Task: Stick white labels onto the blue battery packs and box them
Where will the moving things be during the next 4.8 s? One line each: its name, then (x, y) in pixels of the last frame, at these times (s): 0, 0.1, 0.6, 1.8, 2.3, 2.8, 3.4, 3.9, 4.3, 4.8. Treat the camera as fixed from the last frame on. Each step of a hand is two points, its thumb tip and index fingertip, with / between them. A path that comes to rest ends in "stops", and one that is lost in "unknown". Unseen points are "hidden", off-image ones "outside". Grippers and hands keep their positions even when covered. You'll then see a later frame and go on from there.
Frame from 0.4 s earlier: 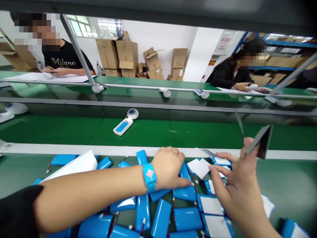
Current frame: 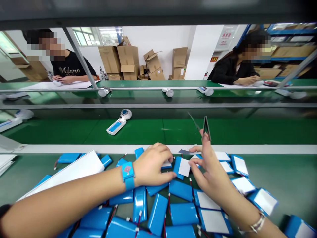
bunch of white adhesive labels: (199, 139) (195, 138) (192, 135) (231, 166) (255, 219) outside outside outside outside outside
left hand: (175, 177)/(173, 162) (173, 176)/(174, 171) (177, 184)/(182, 173) (173, 199)/(172, 198) (166, 218)/(180, 221) (165, 221)/(178, 221) outside outside outside/(186, 219) outside/(197, 219)
right hand: (192, 160)/(204, 136) (189, 159)/(198, 137) (188, 158)/(180, 146) (195, 186)/(206, 164) (190, 219)/(244, 209) unknown

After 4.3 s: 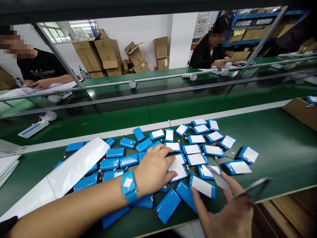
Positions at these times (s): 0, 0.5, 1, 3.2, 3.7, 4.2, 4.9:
bunch of white adhesive labels: (238, 184) (229, 168) (229, 164) hidden (199, 191) (192, 185) (173, 162)
left hand: (177, 174)/(177, 161) (177, 174)/(184, 159) (176, 173)/(172, 154) (156, 188)/(161, 182) (164, 223)/(170, 213) (164, 221)/(166, 198) (144, 203)/(152, 184)
right hand: (194, 184)/(226, 173) (189, 178)/(225, 165) (190, 179)/(235, 166) unknown

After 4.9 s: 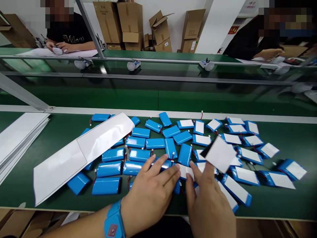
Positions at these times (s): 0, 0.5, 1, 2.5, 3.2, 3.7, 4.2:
bunch of white adhesive labels: (218, 157) (208, 158) (213, 169) (190, 126) (192, 122) (169, 125) (168, 113)
left hand: (175, 187)/(184, 172) (173, 181)/(187, 156) (187, 181)/(200, 169) (189, 150)/(183, 134) (180, 146)/(170, 128) (168, 138)/(171, 129) (171, 138)/(170, 133)
right hand: (191, 177)/(204, 158) (198, 192)/(206, 163) unknown

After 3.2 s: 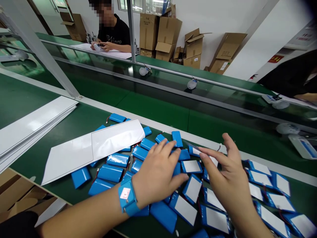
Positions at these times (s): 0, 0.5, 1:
bunch of white adhesive labels: (209, 156) (180, 148) (183, 134)
left hand: (188, 178)/(182, 152) (177, 163)/(182, 153) (180, 164)/(180, 157)
right hand: (205, 154)/(201, 149) (184, 149)/(184, 146) (190, 131)/(188, 135)

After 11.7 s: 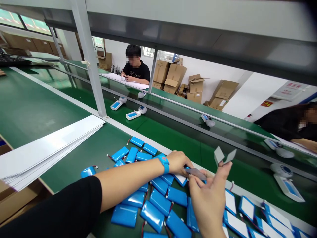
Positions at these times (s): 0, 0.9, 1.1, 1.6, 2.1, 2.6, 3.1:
bunch of white adhesive labels: (197, 160) (190, 165) (183, 161) (178, 153) (207, 185) (192, 183) (221, 173)
left hand: (190, 178)/(194, 172) (163, 163)/(162, 164) (161, 155)/(164, 155) (163, 173)/(165, 165) (162, 175)/(164, 170) (171, 205)/(177, 199) (181, 224)/(189, 213)

